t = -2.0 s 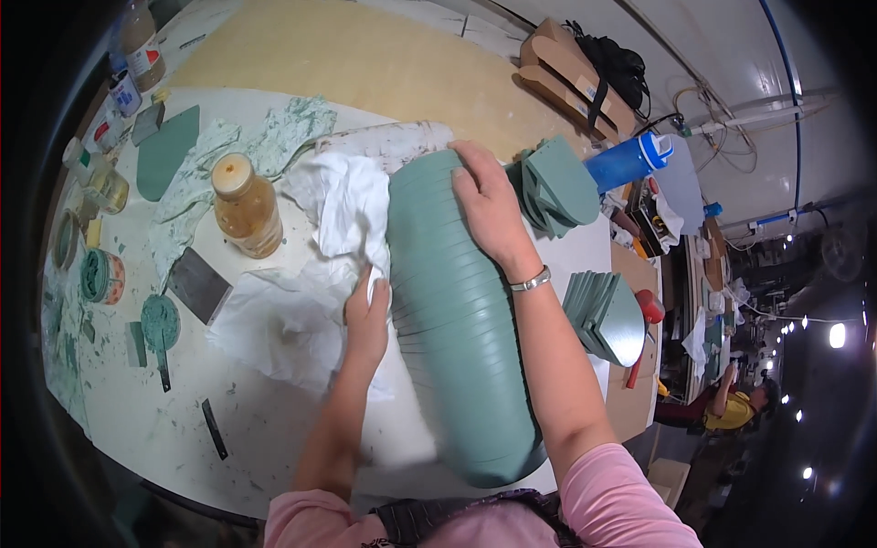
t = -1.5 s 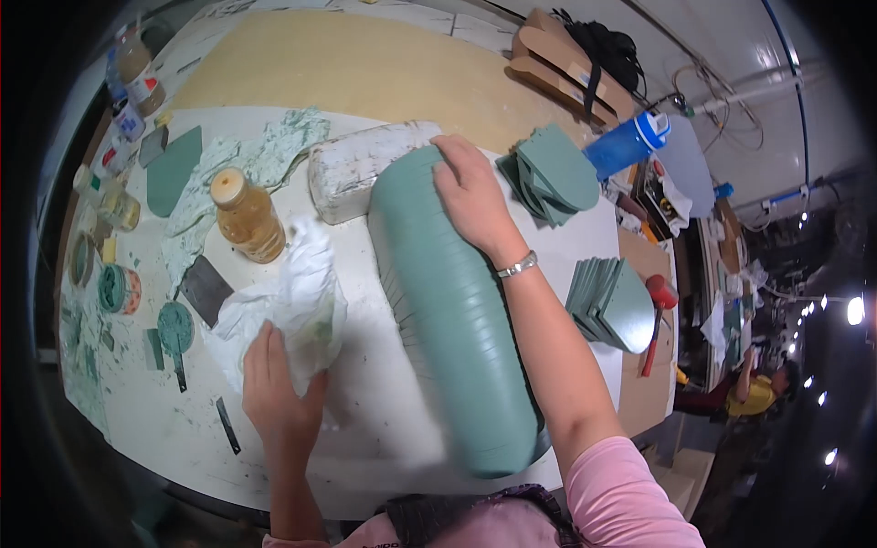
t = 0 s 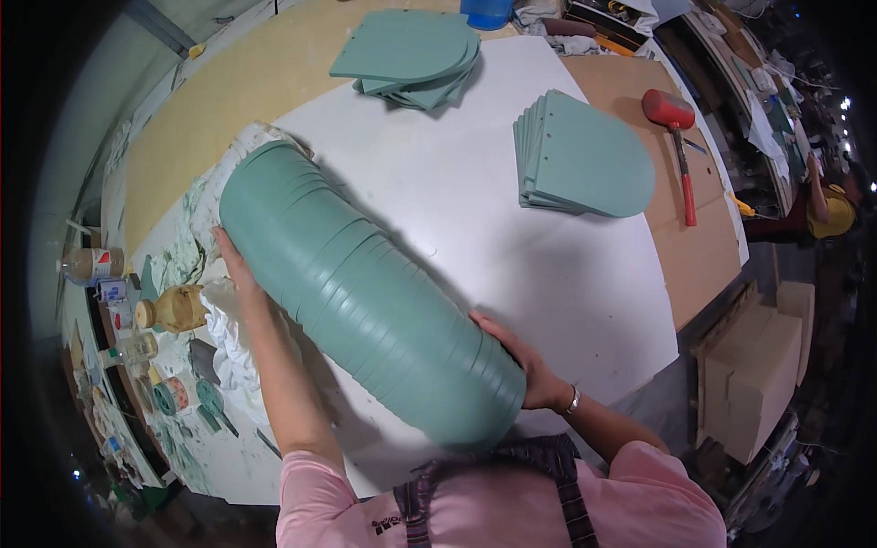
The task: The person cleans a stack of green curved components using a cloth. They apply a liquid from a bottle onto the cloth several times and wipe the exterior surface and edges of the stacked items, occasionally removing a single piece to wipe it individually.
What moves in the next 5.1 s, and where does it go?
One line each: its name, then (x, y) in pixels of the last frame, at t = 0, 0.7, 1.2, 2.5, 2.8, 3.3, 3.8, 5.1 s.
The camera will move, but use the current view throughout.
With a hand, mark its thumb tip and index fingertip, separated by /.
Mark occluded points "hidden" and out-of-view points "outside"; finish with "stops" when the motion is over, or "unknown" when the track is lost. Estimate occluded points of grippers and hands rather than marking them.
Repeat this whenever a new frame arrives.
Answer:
long stack of green curved panels: (363, 299) (357, 287) (343, 283) (348, 312) (341, 290) (339, 268) stops
white wiping cloth: (233, 349) (270, 358) (269, 364) (310, 232) (275, 326) (279, 411) (269, 401) (265, 387)
bottle of amber liquid: (174, 310) (174, 310) (174, 310) (174, 310) (174, 310) (174, 310) (174, 310) (205, 310)
left hand: (216, 230)/(245, 209) (263, 356)/(227, 337) (216, 348)/(207, 335) (354, 283)/(367, 264) (286, 359)/(283, 347) (258, 416)/(256, 395) (244, 434)/(240, 395) (212, 396)/(207, 376)
right hand: (480, 394)/(478, 321) (492, 382)/(462, 294) (408, 375)/(400, 269) (400, 375)/(388, 267) (405, 368)/(392, 266) (238, 366)/(234, 353) (219, 337)/(222, 320) (214, 318)/(199, 323)

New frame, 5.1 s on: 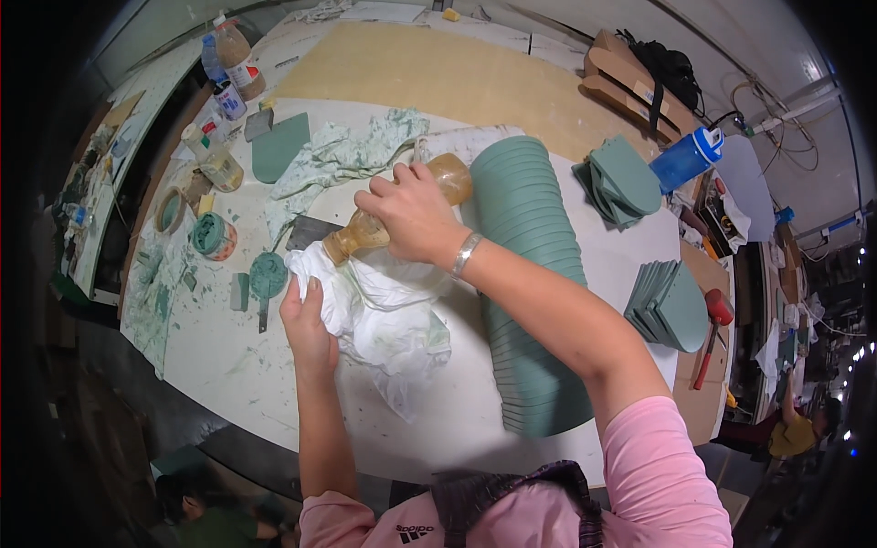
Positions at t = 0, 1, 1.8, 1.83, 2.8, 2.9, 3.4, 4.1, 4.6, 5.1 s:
long stack of green curved panels: (528, 260) (528, 260) (517, 282) (519, 283) (523, 295) (523, 305) (525, 293) (525, 286) (510, 290) (523, 297)
white wiping cloth: (377, 312) (418, 291) (516, 230) (528, 224) (557, 240) (571, 240) (561, 253) (515, 250) (461, 296) (545, 282)
bottle of amber liquid: (397, 208) (400, 175) (435, 197) stops
left hand: (314, 277)/(318, 256) (384, 263)/(391, 239) (504, 264)/(525, 261) (512, 265)/(534, 263) (539, 294)/(548, 299) (546, 290)/(557, 294) (539, 303)/(550, 309) (501, 275)/(512, 264) (472, 330)/(479, 311) (524, 348)/(542, 346)
right hand: (389, 222)/(373, 211) (388, 205)/(412, 156) (548, 402)/(589, 335) (548, 402)/(589, 335) (545, 405)/(586, 336) (545, 406)/(586, 335) (547, 403)/(587, 335) (549, 400)/(592, 332) (555, 368)/(582, 291) (554, 433)/(590, 342)

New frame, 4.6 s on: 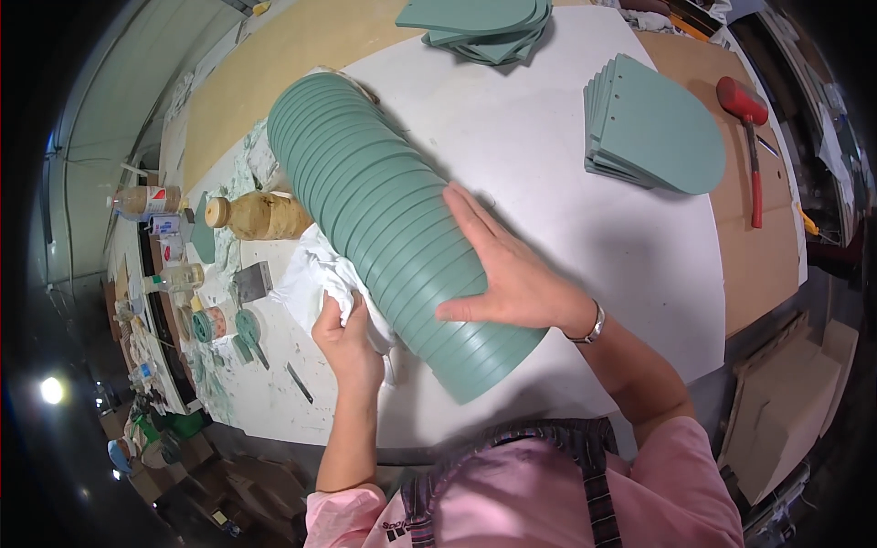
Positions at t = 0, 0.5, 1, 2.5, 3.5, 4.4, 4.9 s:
long stack of green curved panels: (391, 233) (413, 231) (430, 248) (399, 211) (410, 218) (423, 221) hidden
white wiping cloth: (326, 281) (368, 233) (418, 210) (403, 355) (368, 397) hidden hidden
left hand: (359, 303)/(358, 280) (379, 315)/(397, 305) (384, 281)/(410, 274) (447, 388)/(463, 371) (462, 383)/(463, 374) (257, 215)/(257, 214) (369, 280)/(365, 279)
right hand: (440, 318)/(457, 190) (500, 386)/(493, 256) (490, 373)/(490, 256) (496, 367)/(493, 246) (504, 370)/(502, 230) (475, 359)/(436, 292) (451, 332)/(421, 273)

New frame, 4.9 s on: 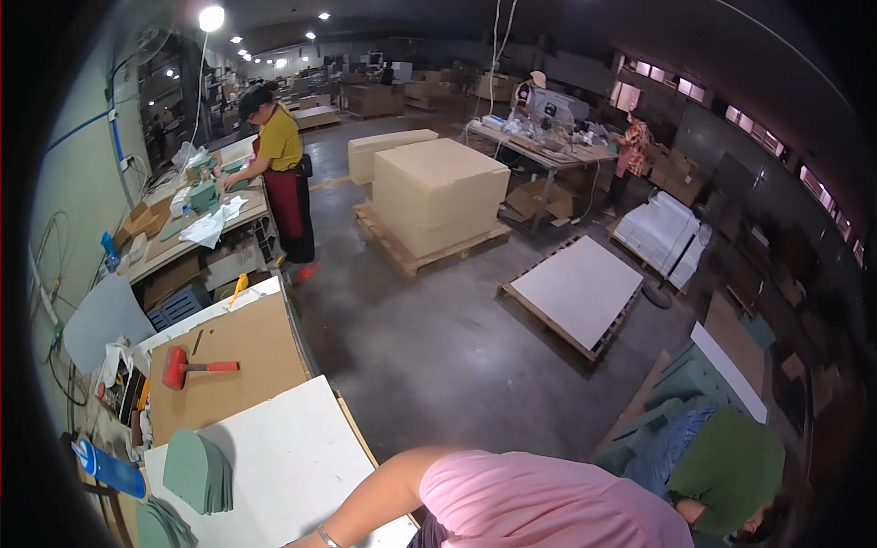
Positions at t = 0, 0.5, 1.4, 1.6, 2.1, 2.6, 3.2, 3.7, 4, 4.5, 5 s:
right hand: outside outside outside outside outside outside outside (346, 535)/outside (387, 521)/(382, 539) (373, 547)/outside (356, 541)/(375, 539)

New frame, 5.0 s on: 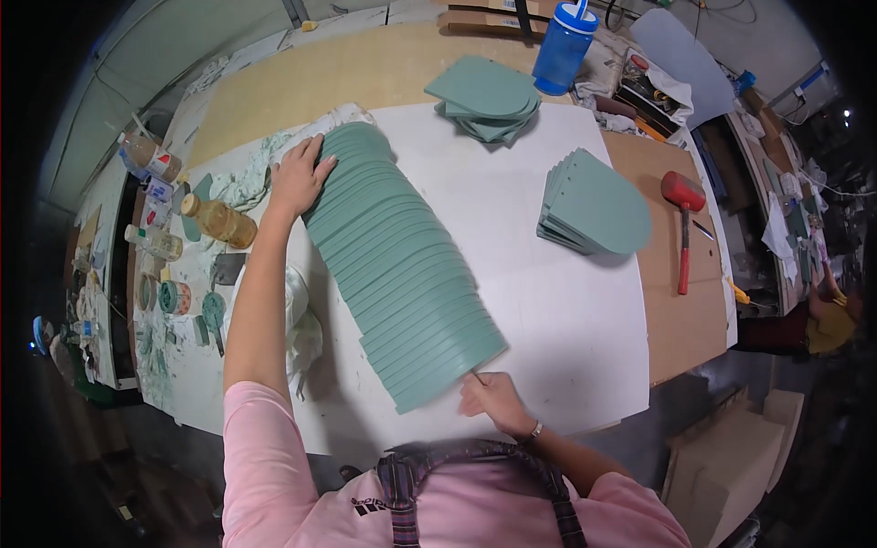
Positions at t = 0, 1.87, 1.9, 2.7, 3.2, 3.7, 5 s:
long stack of green curved panels: (395, 263) (395, 251) (394, 252) (390, 256) (388, 253) (399, 265) (396, 237)
white wrapped block: (326, 123) (339, 133) (339, 134) (322, 142) stops
left hand: (333, 158)/(321, 135) (320, 136)/(319, 139) (319, 137)/(318, 140) (293, 181)/(296, 165) (275, 213)/(276, 197) (363, 346)/(376, 320) (317, 366)/(302, 347)
right hand: (466, 375)/(461, 391) (369, 160)/(382, 131) (369, 159)/(381, 130) (367, 153)/(375, 131) (413, 173)/(420, 145) (469, 282)/(469, 248) (524, 352)/(527, 289)

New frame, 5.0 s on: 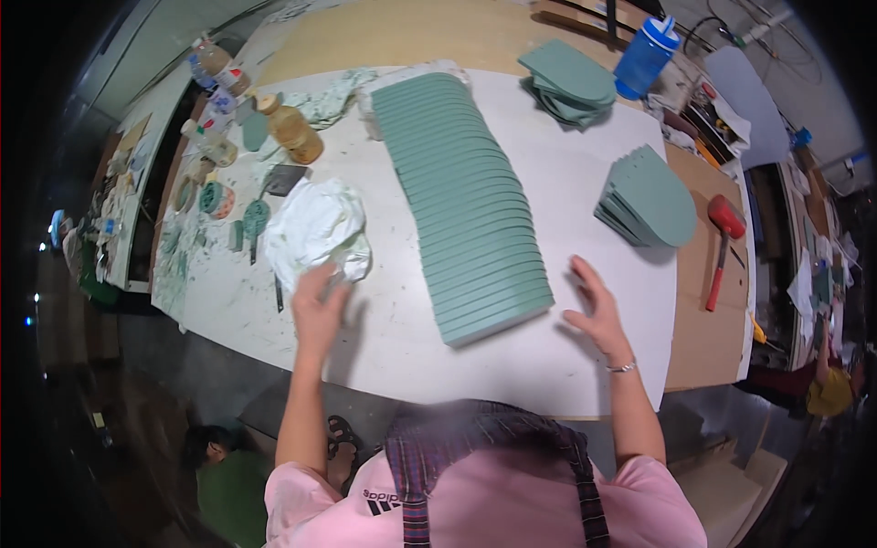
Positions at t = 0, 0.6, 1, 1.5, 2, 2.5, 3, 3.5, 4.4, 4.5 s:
white wiping cloth: (318, 233) (314, 252) (331, 286) (331, 276) (289, 252) (310, 223) (327, 231) (323, 224) (318, 188) (322, 193)
bottle of amber liquid: (290, 130) (290, 130) (290, 130) (290, 130) (292, 130) (298, 149) (311, 148) (317, 145) (337, 117) (334, 114)
left hand: (350, 290)/(340, 268) (279, 231)/(281, 239) (276, 242)/(280, 248) (288, 268)/(298, 251) (237, 239)/(250, 226) (260, 198)/(270, 190) (290, 203)/(301, 200) (280, 195)/(292, 187) (281, 168)/(304, 155) (287, 181)/(311, 169)
right hand: (561, 316)/(574, 258) (415, 261)/(406, 218) (325, 253)/(319, 232) (330, 207)/(331, 202) (285, 152)/(309, 99) (302, 162)/(286, 151) (304, 173)/(291, 167) (308, 163)/(296, 154) (335, 132)/(350, 91) (342, 131)/(361, 85)

